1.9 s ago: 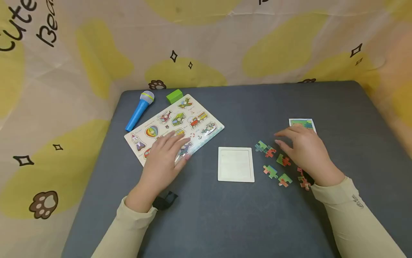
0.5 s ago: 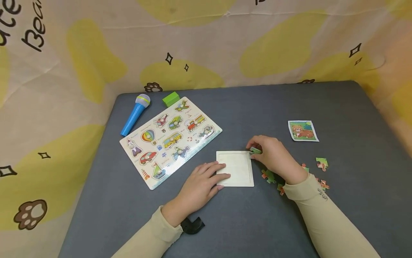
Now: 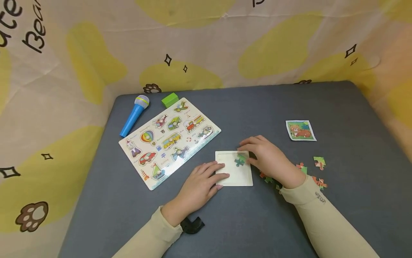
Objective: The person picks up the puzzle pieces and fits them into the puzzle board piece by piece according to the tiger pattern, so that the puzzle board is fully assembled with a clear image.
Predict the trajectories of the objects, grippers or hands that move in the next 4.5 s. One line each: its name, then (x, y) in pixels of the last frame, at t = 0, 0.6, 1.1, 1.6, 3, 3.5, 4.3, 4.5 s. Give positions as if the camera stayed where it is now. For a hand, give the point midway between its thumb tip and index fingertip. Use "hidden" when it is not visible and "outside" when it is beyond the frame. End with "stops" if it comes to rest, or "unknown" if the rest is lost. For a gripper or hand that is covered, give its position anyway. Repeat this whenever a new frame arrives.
red and teal edge puzzle piece: (268, 154) (268, 154) (267, 155) (267, 156) (241, 168) stops
right hand: (240, 158) (240, 174) (247, 165) (266, 156) (241, 169) (239, 170) (238, 177) (237, 176)

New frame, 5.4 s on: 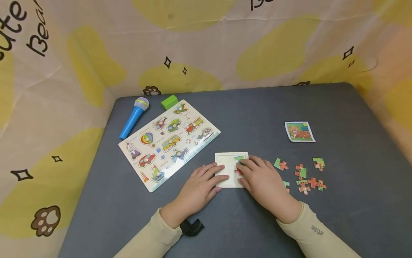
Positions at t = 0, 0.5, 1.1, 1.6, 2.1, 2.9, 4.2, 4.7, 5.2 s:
green edge puzzle piece with orange tab: hidden hidden hidden hidden hidden (264, 177) (244, 153) (230, 160) (231, 159)
right hand: (236, 174) (239, 175) (243, 174) (240, 172) (247, 169) (265, 181) (238, 153) (229, 157) (237, 157)

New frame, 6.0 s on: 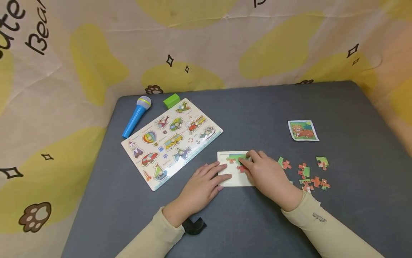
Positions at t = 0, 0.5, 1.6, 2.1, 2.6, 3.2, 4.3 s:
green and red corner puzzle piece: (285, 163) (285, 163) (281, 163) (257, 152) (242, 148) (245, 154) (246, 178)
right hand: (240, 166) (242, 165) (276, 164) (258, 151) (241, 148) (243, 153) (243, 174)

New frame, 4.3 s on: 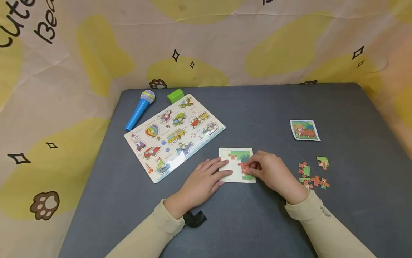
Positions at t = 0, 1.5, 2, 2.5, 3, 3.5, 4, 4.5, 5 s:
green corner puzzle piece with tiger ear: (289, 182) (289, 182) (288, 183) (287, 184) (267, 162) (249, 151) (229, 157) (226, 156) (226, 155)
right hand: (244, 171) (249, 176) (269, 178) (279, 185) (263, 165) (247, 151) (229, 156) (231, 162) (230, 162)

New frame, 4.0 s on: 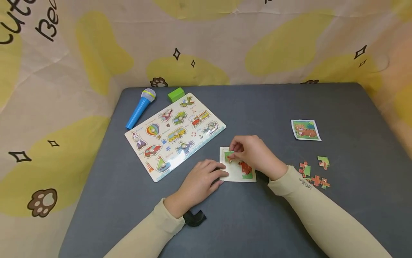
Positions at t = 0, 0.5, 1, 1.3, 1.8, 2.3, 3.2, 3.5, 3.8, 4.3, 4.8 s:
red and green edge puzzle piece: (305, 169) (305, 169) (305, 169) (305, 169) (305, 169) (302, 167) (298, 162) (271, 153) (254, 151) (241, 159) (238, 173)
right hand: (229, 155) (231, 161) (231, 161) (230, 162) (229, 161) (279, 161) (285, 167) (266, 157) (251, 154) (241, 158) (239, 172)

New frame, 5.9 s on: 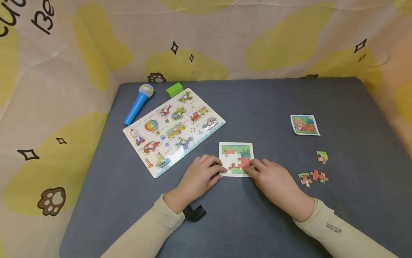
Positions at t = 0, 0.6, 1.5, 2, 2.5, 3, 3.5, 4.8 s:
tiger face puzzle piece with green edge: (305, 178) (305, 178) (308, 189) (300, 186) (251, 158) (239, 151) (228, 156) (226, 158)
right hand: (248, 173) (251, 175) (307, 193) (297, 188) (247, 160) (236, 153) (226, 158) (226, 163)

